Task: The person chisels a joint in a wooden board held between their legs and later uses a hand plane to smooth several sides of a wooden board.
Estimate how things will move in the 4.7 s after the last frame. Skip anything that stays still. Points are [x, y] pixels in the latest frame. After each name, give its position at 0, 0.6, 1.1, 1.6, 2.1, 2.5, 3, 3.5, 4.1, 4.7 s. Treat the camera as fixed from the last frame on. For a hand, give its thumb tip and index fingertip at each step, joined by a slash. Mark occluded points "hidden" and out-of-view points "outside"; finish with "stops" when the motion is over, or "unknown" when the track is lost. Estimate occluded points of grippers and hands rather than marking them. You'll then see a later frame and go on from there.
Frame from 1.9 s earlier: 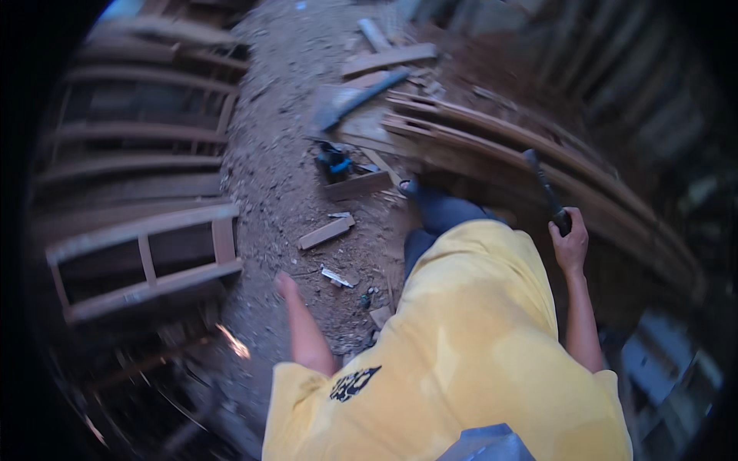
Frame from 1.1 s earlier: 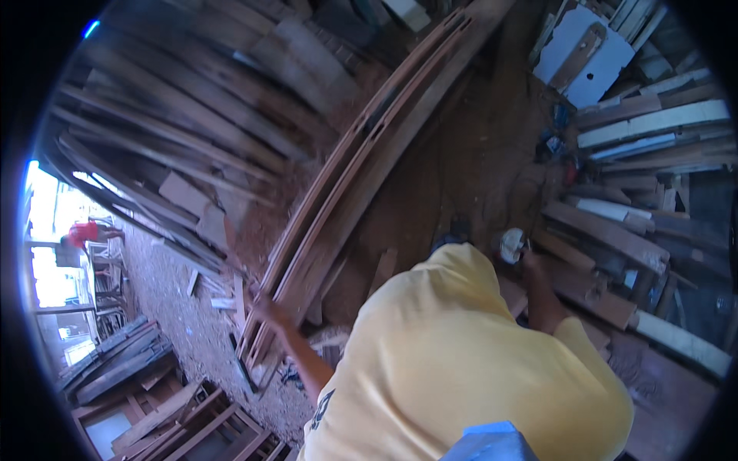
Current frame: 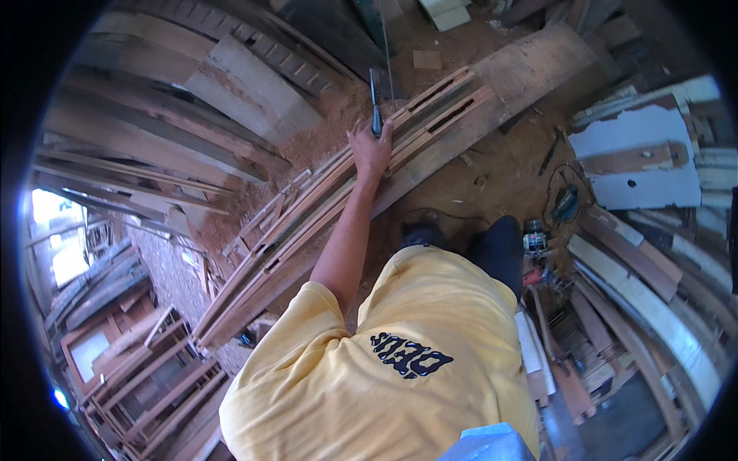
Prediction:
wide chisel with dark handle: [376, 107] [341, 173] [323, 194] [310, 181] [310, 151] [330, 145] [286, 143] [289, 160] [343, 143] [436, 320]
narrow chisel with light wooden handle: hidden hidden hidden hidden [493, 278] [520, 284] [452, 299] [475, 289] [531, 253] [452, 275]
left hand: [390, 126]/[381, 130] [333, 165]/[327, 172] [310, 160]/[301, 173] [304, 148]/[303, 166] [306, 148]/[303, 162] [324, 141]/[318, 159] [298, 111]/[299, 130] [295, 122]/[296, 139] [344, 155]/[337, 170] [432, 303]/[432, 308]
right hand: [510, 336]/[516, 329] [548, 193]/[548, 196] [534, 172]/[539, 178] [515, 213]/[519, 215] [482, 278]/[480, 276] [520, 270]/[521, 266] [460, 292]/[462, 299] [478, 282]/[476, 291] [531, 257]/[533, 260] [486, 155]/[490, 154]

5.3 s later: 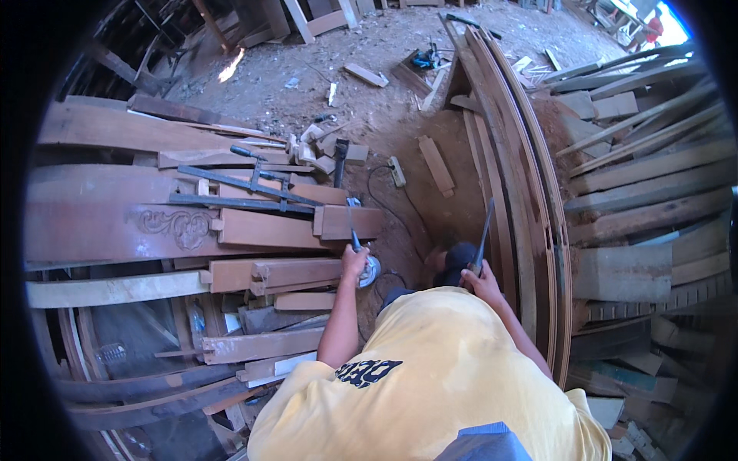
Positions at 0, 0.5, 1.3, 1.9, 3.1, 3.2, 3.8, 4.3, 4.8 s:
wide chisel with dark handle: [354, 234] [405, 125] [460, 23] stops
narrow chisel with light wooden handle: [481, 248] [500, 109] [495, 55] [497, 57] [491, 52] [494, 54] [511, 50] [508, 12] [505, 18]
left hand: [363, 248]/[357, 252] [368, 275]/[363, 276] [447, 37]/[453, 32] [422, 44]/[417, 35] [434, 159]/[413, 151] [452, 193]/[431, 190] [431, 142]/[415, 138] [462, 32]/[459, 27] [452, 21]/[448, 19]
right hand: [465, 269]/[471, 265] [493, 122]/[497, 120] [484, 61]/[498, 63] [488, 64]/[499, 67] [487, 52]/[486, 55] [489, 51]/[487, 54] [509, 52]/[504, 51] [529, 9]/[508, 17] [507, 19]/[500, 19]

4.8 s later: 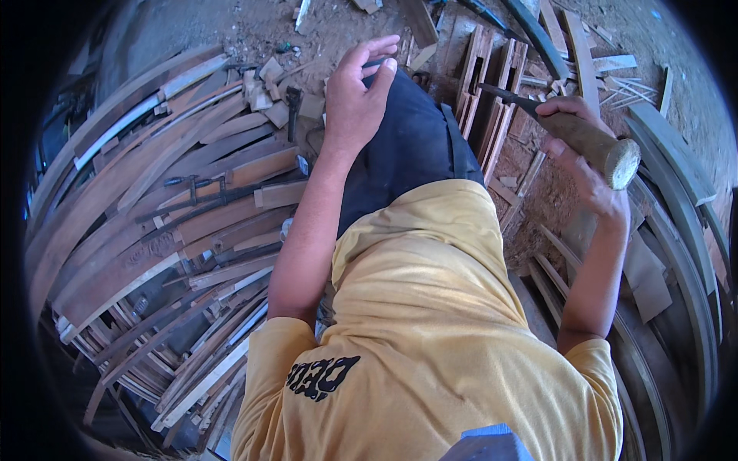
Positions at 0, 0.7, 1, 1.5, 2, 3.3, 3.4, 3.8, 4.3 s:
narrow chisel with light wooden handle: [562, 127] [569, 59] [526, 73] [484, 164] [459, 166] [534, 60] [539, 53] [482, 87] [462, 151]
left hand: [395, 60]/[398, 39] [588, 98]/[588, 30] [550, 123]/[544, 83] [496, 186]/[511, 164] [485, 182]/[488, 167] [541, 18]/[523, 1] [558, 80]/[548, 53] [523, 118]/[506, 95] [472, 220]/[475, 211]
right hand: [554, 143]/[545, 111] [520, 83]/[508, 62] [469, 92]/[480, 60] [455, 124]/[456, 110] [440, 129]/[438, 112] [474, 15]/outside [480, 61]/[491, 36] [451, 94]/[453, 64] [439, 184]/[442, 163]

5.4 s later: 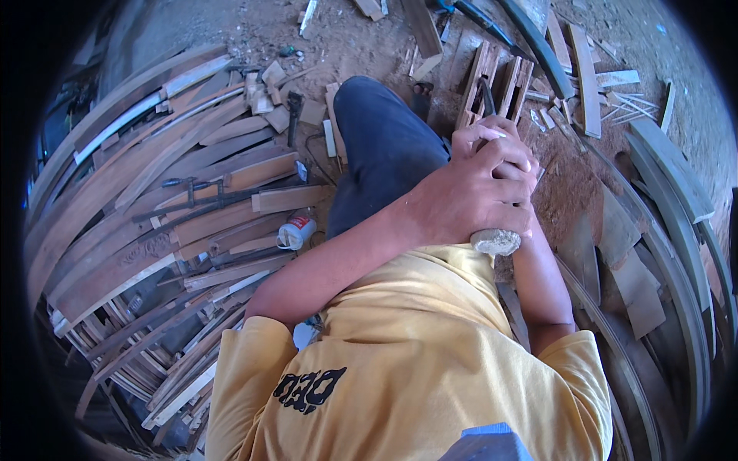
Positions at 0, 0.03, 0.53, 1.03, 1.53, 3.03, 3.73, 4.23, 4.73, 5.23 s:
narrow chisel with light wooden handle: [492, 161] [492, 159] [509, 48] [513, 49] [508, 17] [530, 50] [501, 28] [615, 150] [611, 182] [620, 156]
left hand: [511, 225]/[526, 228] [511, 224]/[526, 228] [576, 17]/[562, 10] [572, 19]/[561, 12] outside [332, 141]/[352, 128] [301, 164]/[317, 150] [477, 114]/[507, 97] [472, 111]/[497, 105] [470, 117]/[486, 116]
right hand: [470, 151]/[467, 131] [468, 153]/[466, 132] [518, 2]/outside [520, 6]/[511, 1] outside [505, 34]/[510, 42] outside [617, 114]/[615, 126] [616, 155]/[616, 165] [613, 134]/[618, 136]

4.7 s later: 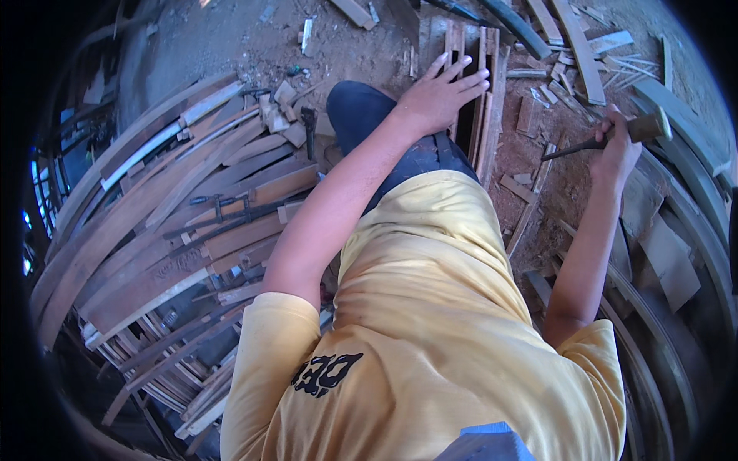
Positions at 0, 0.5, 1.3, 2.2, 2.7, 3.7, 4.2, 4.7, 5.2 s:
wide chisel with dark handle: [459, 10] [459, 10] [459, 10] [459, 10] [459, 10] [459, 10] [459, 10] [544, 3] [547, 59]
narrow chisel with light wooden handle: [611, 137] [613, 107] [450, 28] [370, 10] outside outside stops
dark square-headed mallet: [515, 25] [515, 25] [515, 25] outside [591, 72] [577, 68] [557, 76] [552, 43] [550, 74]
left hand: [459, 91]/[482, 81] [459, 97]/[475, 94] outside [382, 22]/[370, 9] outside [494, 39]/[507, 7] [476, 49]/[499, 5] [491, 49]/[499, 8] [481, 44]/[488, 13]
right hand: [611, 109]/[614, 119] [600, 86]/[610, 90] [463, 20]/outside [510, 6]/[529, 7] [581, 122]/[586, 120] [551, 106]/[558, 115] [534, 126]/[544, 128] [548, 68]/[550, 63] [533, 128]/[545, 134]

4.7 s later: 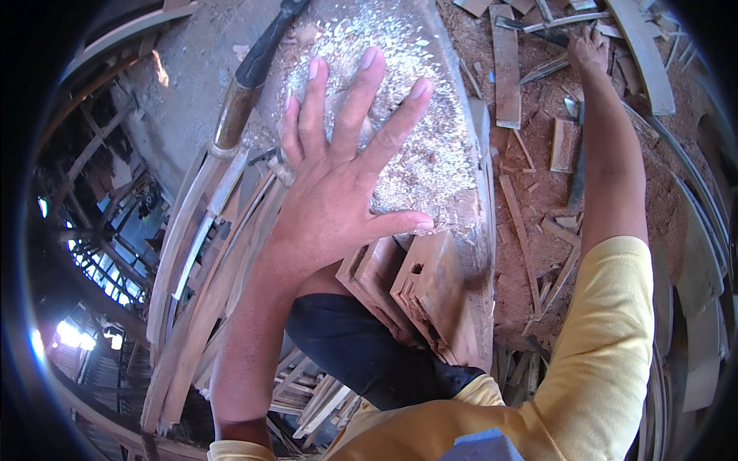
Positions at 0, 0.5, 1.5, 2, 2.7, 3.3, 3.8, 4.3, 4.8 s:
wide chisel with dark handle: [544, 32] [571, 127] [428, 443] outside [393, 368] outside [468, 325] [430, 334] [418, 336]
dark square-headed mallet: [579, 156] [583, 146] outside outside outside outside outside outside outside
left hand: [433, 232]/[423, 95] [418, 214]/[413, 100] [442, 178]/[449, 67] [543, 402]/[560, 406] outside [535, 430]/[544, 425] outside outside/[444, 425] [440, 440]/[447, 411]
right hand: [577, 42]/[576, 29] [574, 143]/[590, 144] [565, 244]/[557, 248] [521, 417]/[543, 390] [548, 381]/[568, 362] [537, 363]/[544, 351] [554, 365]/[561, 354] [542, 381]/[553, 366] [531, 408]/[549, 385]

